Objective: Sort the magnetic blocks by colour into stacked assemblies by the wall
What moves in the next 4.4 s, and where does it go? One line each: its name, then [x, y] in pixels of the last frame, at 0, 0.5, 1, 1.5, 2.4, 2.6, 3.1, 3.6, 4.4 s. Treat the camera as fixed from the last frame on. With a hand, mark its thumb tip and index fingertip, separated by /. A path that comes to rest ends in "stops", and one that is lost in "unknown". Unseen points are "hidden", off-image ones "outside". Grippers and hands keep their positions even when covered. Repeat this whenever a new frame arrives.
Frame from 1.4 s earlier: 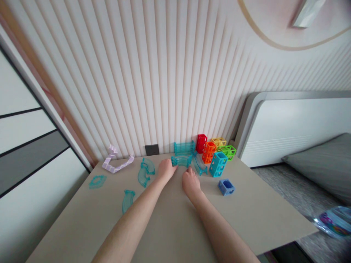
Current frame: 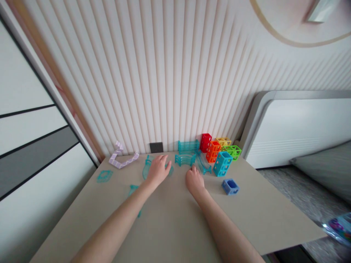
translucent teal curved half-tube: [133, 192] [133, 192] [131, 203] [127, 207] [127, 203] [128, 203] [132, 202] [135, 194] [130, 186]
translucent teal curved half-tube: [146, 172] [146, 172] [145, 173] [147, 180] [157, 183] [155, 183] [154, 183] [151, 185] [151, 183]
translucent teal curved half-tube: [151, 160] [151, 160] [151, 160] [147, 167] [137, 171] stops
left hand: [169, 162]/[169, 158] [135, 180]/[136, 178] [140, 189]/[139, 186] [143, 185]/[145, 172] [137, 184]/[138, 179] [137, 187]/[139, 182] [138, 187]/[136, 188] [139, 178]/[140, 178] [136, 181]/[143, 171]
right hand: [192, 174]/[188, 175] [167, 179]/[165, 180] [146, 184]/[144, 175] [152, 187]/[146, 180] [156, 187]/[154, 181] [155, 188]/[152, 180] [153, 188]/[150, 180] stops

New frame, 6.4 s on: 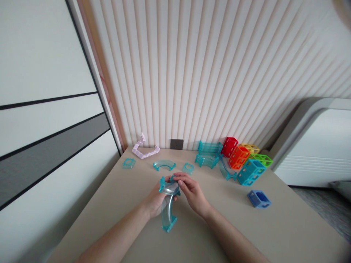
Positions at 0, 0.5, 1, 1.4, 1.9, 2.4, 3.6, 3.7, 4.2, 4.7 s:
translucent teal curved half-tube: [167, 212] [166, 208] [166, 203] [170, 191] [172, 187] [171, 184] [173, 189] [172, 189] [165, 188] [165, 211]
translucent teal curved half-tube: [170, 188] [172, 186] [174, 189] [177, 190] [178, 190] [179, 186] [179, 183] [181, 182] [188, 179] [172, 202]
left hand: [178, 185]/[178, 180] [179, 186]/[176, 182] [177, 183]/[178, 178] [171, 175]/[169, 171] [173, 181]/[169, 177] [174, 186]/[171, 183] [173, 183]/[173, 168] [170, 178]/[170, 166] [159, 167]/[160, 164] [172, 176]/[179, 180]
right hand: [179, 181]/[173, 179] [177, 184]/[172, 180] [176, 185]/[176, 178] [176, 184]/[177, 174] [175, 184]/[172, 172] [174, 188]/[174, 171] [177, 185]/[175, 170] [178, 184]/[175, 169] [187, 182]/[196, 163] [176, 208]/[166, 209]

